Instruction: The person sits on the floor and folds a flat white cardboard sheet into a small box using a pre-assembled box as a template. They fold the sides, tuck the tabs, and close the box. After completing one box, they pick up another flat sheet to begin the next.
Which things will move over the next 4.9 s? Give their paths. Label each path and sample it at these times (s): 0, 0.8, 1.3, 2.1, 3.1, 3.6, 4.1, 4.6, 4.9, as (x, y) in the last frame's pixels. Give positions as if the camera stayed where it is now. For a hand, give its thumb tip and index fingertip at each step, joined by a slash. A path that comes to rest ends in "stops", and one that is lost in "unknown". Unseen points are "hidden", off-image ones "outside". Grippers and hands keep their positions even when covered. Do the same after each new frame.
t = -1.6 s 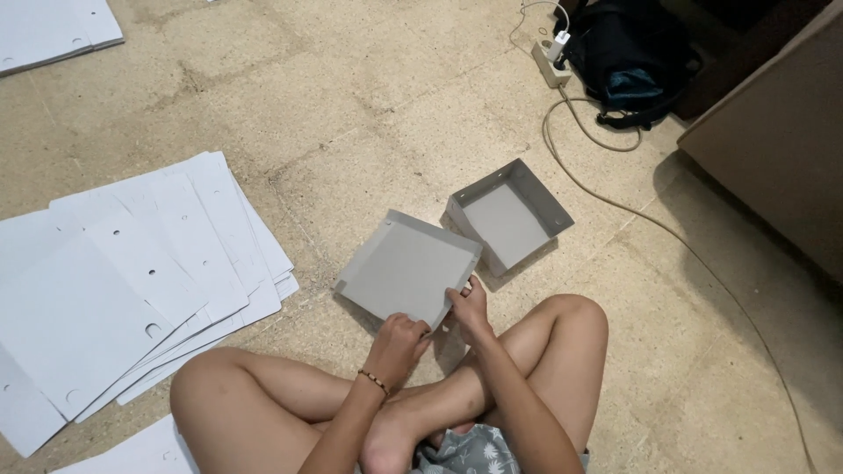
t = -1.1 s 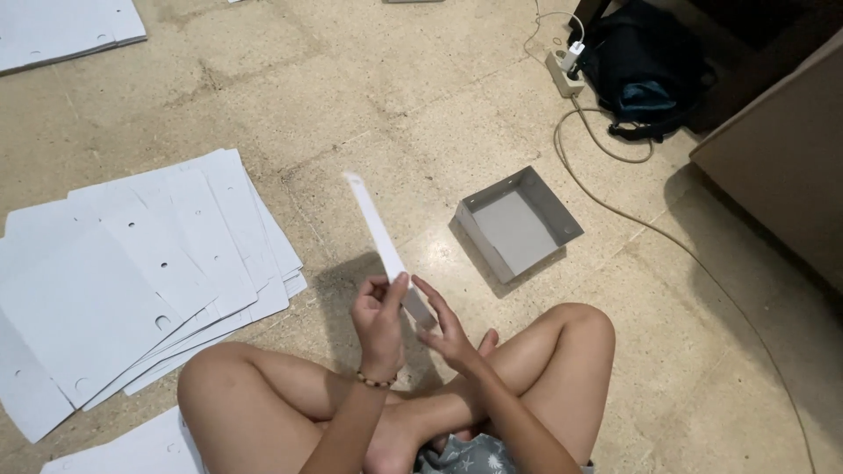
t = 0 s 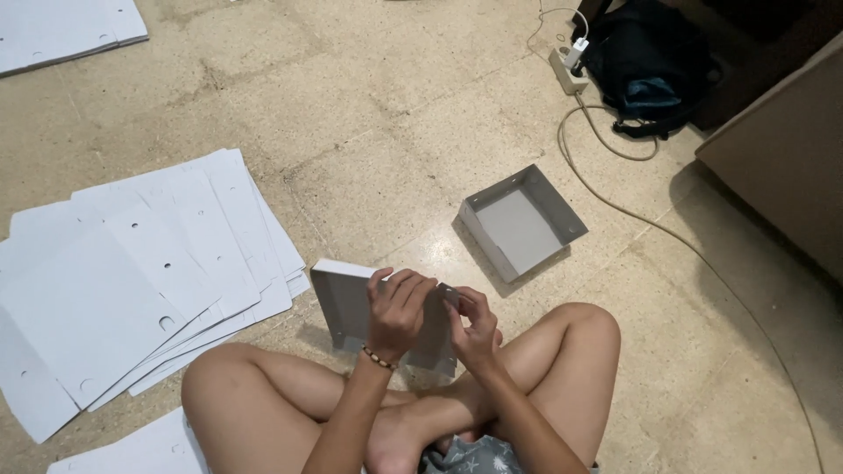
shallow white cardboard box lid with grey inside: (375, 313) (375, 322) (373, 318) (385, 304) (382, 291) (375, 291) (403, 279) (399, 262) (403, 265)
left hand: (430, 285)/(437, 282) (425, 296)/(413, 284) (425, 299)/(425, 293) (433, 298)/(429, 289) (351, 334)/(358, 319) (376, 336)/(393, 311) (399, 353)/(400, 325) (360, 320)/(362, 316) (373, 323)/(371, 310)
right hand: (448, 301)/(456, 286) (438, 296)/(438, 293) (437, 294)/(436, 289) (424, 322)/(432, 300) (436, 309)/(444, 313) (436, 304)/(441, 288) (453, 292)/(473, 277) (457, 291)/(457, 288) (456, 314)/(453, 311)

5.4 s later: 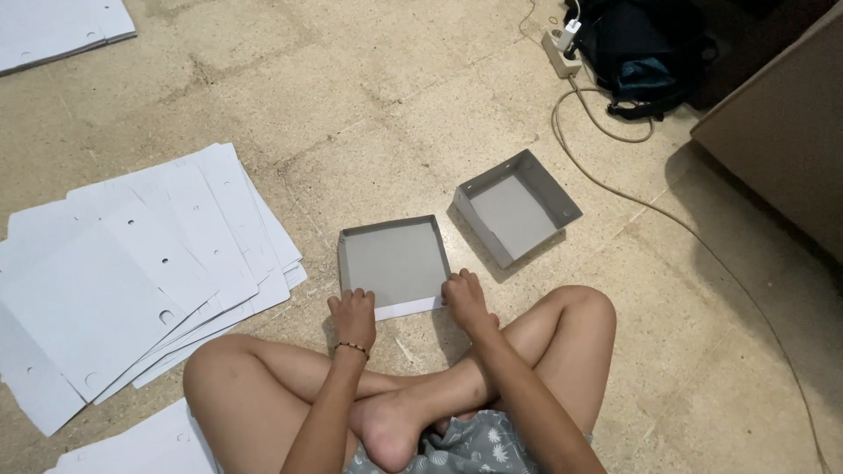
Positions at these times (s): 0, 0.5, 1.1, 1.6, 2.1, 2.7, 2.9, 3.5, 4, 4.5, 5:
shallow white cardboard box lid with grey inside: (395, 266) (396, 263) (397, 264) (398, 265) (397, 264) (397, 264) (396, 265) (394, 268) (391, 272) (375, 265) (369, 261)
left hand: (366, 314)/(368, 308) (402, 307)/(378, 304) (382, 306)/(367, 308) (375, 308)/(358, 301) (371, 308)/(351, 303) (370, 305)/(351, 303) (375, 307)/(360, 304) (372, 304)/(358, 314) (343, 305)/(337, 301) (426, 302)/(423, 300) (423, 301)/(420, 292)
right hand: (446, 298)/(449, 297) (422, 331)/(405, 306) (434, 326)/(417, 300) (441, 327)/(442, 315) (444, 324)/(442, 314) (443, 323)/(443, 312) (440, 323)/(433, 302) (438, 295)/(452, 294) (446, 304)/(448, 311) (430, 294)/(431, 300) (424, 292)/(424, 294)

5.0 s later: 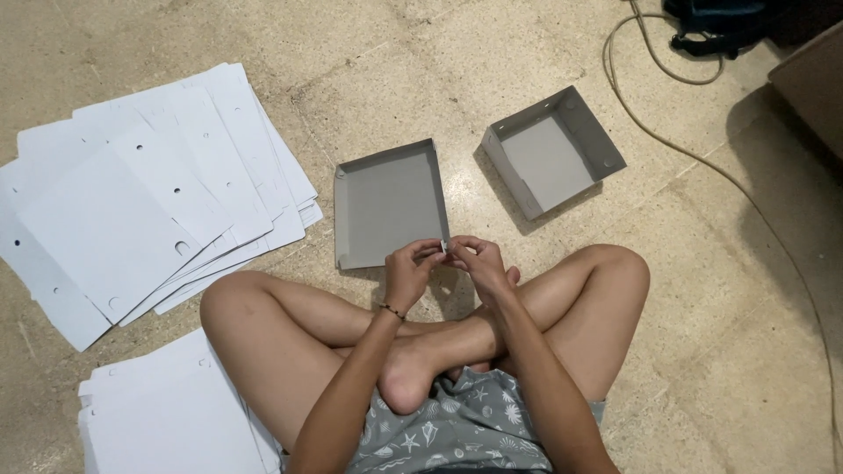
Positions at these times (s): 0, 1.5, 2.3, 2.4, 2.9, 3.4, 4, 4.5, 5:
shallow white cardboard box lid with grey inside: (390, 205) (416, 204) (400, 238) (404, 248) (399, 256) (402, 259) (401, 258) (403, 254) (410, 203)
left hand: (444, 252)/(442, 242) (439, 270)/(439, 270) (431, 284)/(426, 262) (434, 291)/(430, 269) (461, 221)/(461, 209) (458, 223)/(451, 219) (455, 228)/(456, 224) (472, 226)/(466, 222) (436, 265)/(434, 265)
right hand: (447, 243)/(446, 245) (466, 249)/(461, 249) (452, 236)/(465, 233) (464, 232)/(471, 230) (469, 233)/(470, 218) (468, 226)/(468, 221) (465, 227)/(465, 225) (467, 241)/(460, 230) (471, 244)/(470, 229)

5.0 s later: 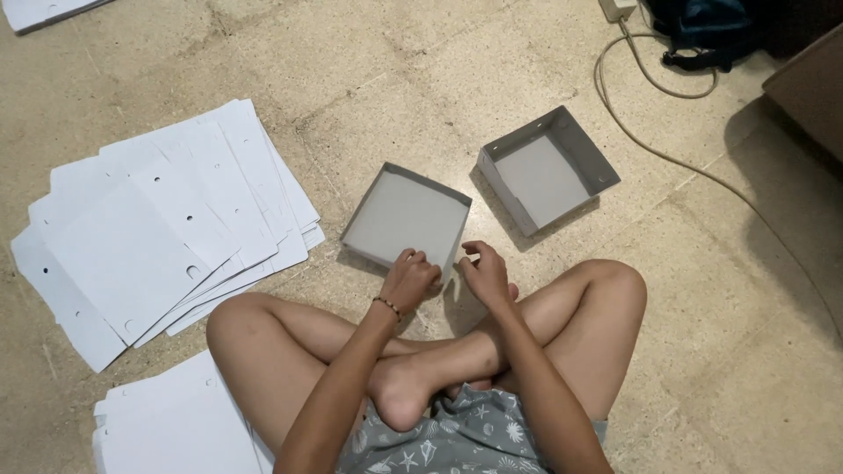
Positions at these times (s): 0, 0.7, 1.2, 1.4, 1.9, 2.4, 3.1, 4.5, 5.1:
shallow white cardboard box lid with grey inside: (407, 221) (342, 186) (369, 267) (437, 276) (440, 231) (436, 234) (446, 234) (431, 267) (430, 273)
deep cardboard box base with grey inside: (547, 171) (502, 201) (463, 224) (498, 74) stops
left hand: (434, 281)/(432, 281) (325, 234)/(326, 236) (263, 258)/(261, 251) (358, 244)/(365, 232) (390, 271)/(373, 264) (385, 269)/(370, 265) (394, 275)/(380, 269) (380, 219)/(369, 215) (374, 218)/(357, 222)
right hand: (465, 260)/(465, 244) (460, 250)/(464, 258) (467, 253)/(464, 246) (492, 280)/(491, 261) (482, 244)/(502, 233) (474, 243)/(498, 238) (491, 249)/(506, 248) (464, 203)/(473, 203) (453, 202)/(467, 205)

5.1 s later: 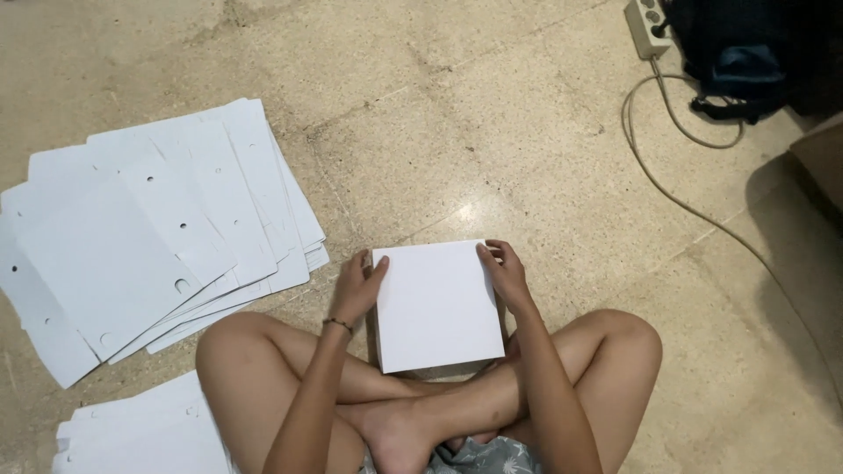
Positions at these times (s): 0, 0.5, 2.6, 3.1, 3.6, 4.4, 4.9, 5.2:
shallow white cardboard box lid with grey inside: (437, 305) (444, 285) hidden (546, 59) stops
flat white die-cut cardboard sheet: (109, 269) (109, 269) (100, 264) (105, 234) (196, 212) (472, 183) (459, 213) (444, 228)
flat white die-cut cardboard sheet: hidden hidden hidden (226, 260) (226, 260) (304, 228) (181, 221) (186, 240)
left hand: (390, 254)/(369, 252) (354, 242)/(334, 244) unknown
right hand: (476, 243)/(487, 243) (466, 275)/(476, 252) (164, 293)/(204, 237) (162, 193)/(174, 193) (238, 193)/(236, 187) (565, 244)/(551, 227) (522, 266)/(538, 259) (515, 263)/(531, 243)

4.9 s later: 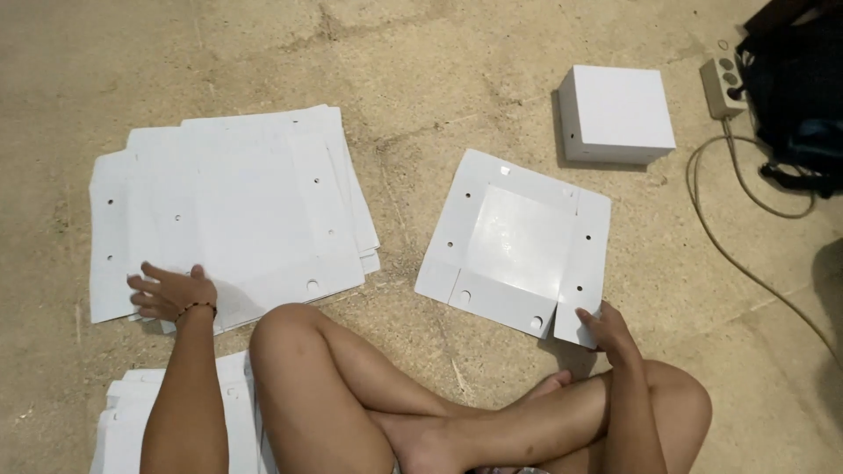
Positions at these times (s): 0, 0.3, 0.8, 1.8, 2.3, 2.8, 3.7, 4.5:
flat white die-cut cardboard sheet: (518, 245) (498, 257) (482, 243) (483, 238) (484, 245) (485, 245) (493, 243) (467, 248)
flat white die-cut cardboard sheet: (253, 213) (256, 232) stops
left hand: (196, 269)/(153, 270) (421, 260)/(399, 233) (465, 281)/(447, 247) (467, 278)/(447, 245) (466, 280)/(447, 247) (506, 239)/(497, 216) (456, 273)/(442, 244) (463, 282)/(452, 253)
right hand: (577, 308)/(592, 303) (568, 303)/(585, 286) (519, 261)/(546, 245) (456, 239)/(470, 215) (499, 281)/(521, 257) (506, 282)/(522, 258) (496, 288)/(523, 268) (480, 262)/(493, 236)

